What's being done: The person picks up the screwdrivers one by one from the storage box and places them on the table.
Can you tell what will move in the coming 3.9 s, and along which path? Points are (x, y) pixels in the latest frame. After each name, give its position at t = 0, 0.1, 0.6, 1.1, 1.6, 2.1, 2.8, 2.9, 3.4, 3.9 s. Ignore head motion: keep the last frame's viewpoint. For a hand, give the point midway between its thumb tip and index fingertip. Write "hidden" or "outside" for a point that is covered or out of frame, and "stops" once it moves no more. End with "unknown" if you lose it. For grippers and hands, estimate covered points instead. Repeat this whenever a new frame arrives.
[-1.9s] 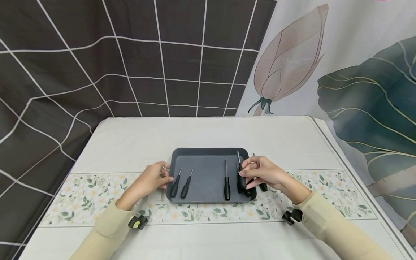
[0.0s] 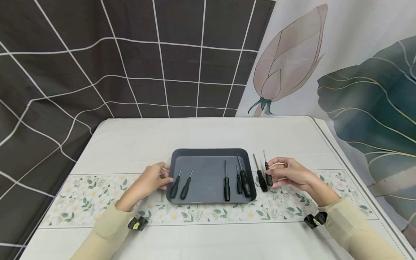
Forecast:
right hand: (271, 171) (272, 171) (276, 170) (280, 170) (279, 170) (278, 171) stops

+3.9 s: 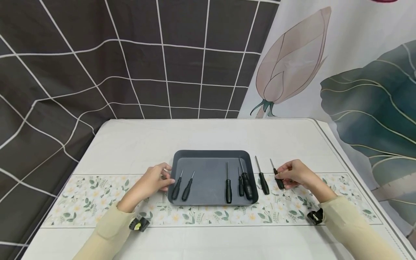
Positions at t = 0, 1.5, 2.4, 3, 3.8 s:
right hand: (280, 176) (280, 171) (272, 167) (264, 167) (239, 173)

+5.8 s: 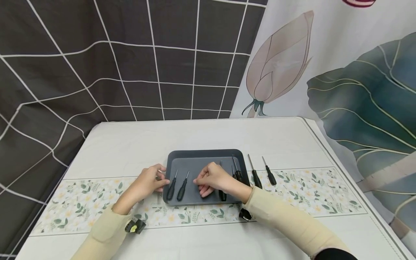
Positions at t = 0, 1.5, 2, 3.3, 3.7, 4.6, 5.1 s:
short black-handled screwdriver: (183, 188) (180, 188) (180, 188) (186, 187) (187, 186) (190, 186) (194, 185)
right hand: (197, 185) (182, 184) (182, 186) (185, 183) (186, 180) (189, 180) (194, 180)

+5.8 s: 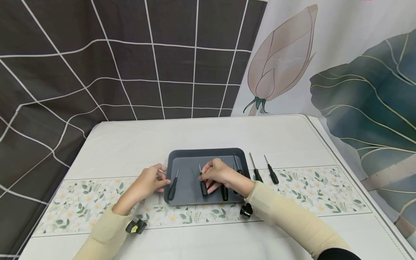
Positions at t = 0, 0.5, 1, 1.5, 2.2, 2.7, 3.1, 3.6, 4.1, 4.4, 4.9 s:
short black-handled screwdriver: (203, 184) (208, 184) (213, 184) (219, 183) (228, 181) (234, 180) (241, 179) (251, 177) (258, 177) (264, 176) (267, 173)
right hand: (202, 178) (207, 178) (213, 177) (219, 175) (229, 174) (235, 174) (241, 171) (251, 171) (260, 171) (265, 170) (268, 166)

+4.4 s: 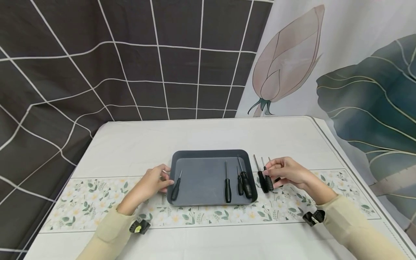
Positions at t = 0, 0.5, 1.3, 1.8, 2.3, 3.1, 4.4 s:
short black-handled screwdriver: (268, 178) (272, 175) (283, 172) (287, 173) stops
right hand: (269, 172) (272, 168) (284, 166) (287, 166) (289, 166) (290, 166) (288, 169)

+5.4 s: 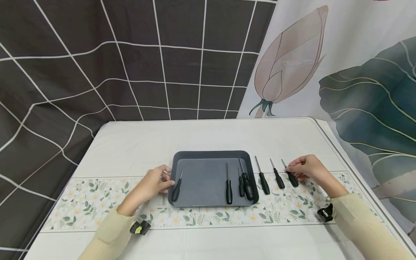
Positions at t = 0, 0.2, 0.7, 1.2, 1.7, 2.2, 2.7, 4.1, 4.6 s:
right hand: (291, 169) (291, 166) (280, 162) (269, 167) (252, 174) (237, 179) (220, 182) (193, 183) (185, 185)

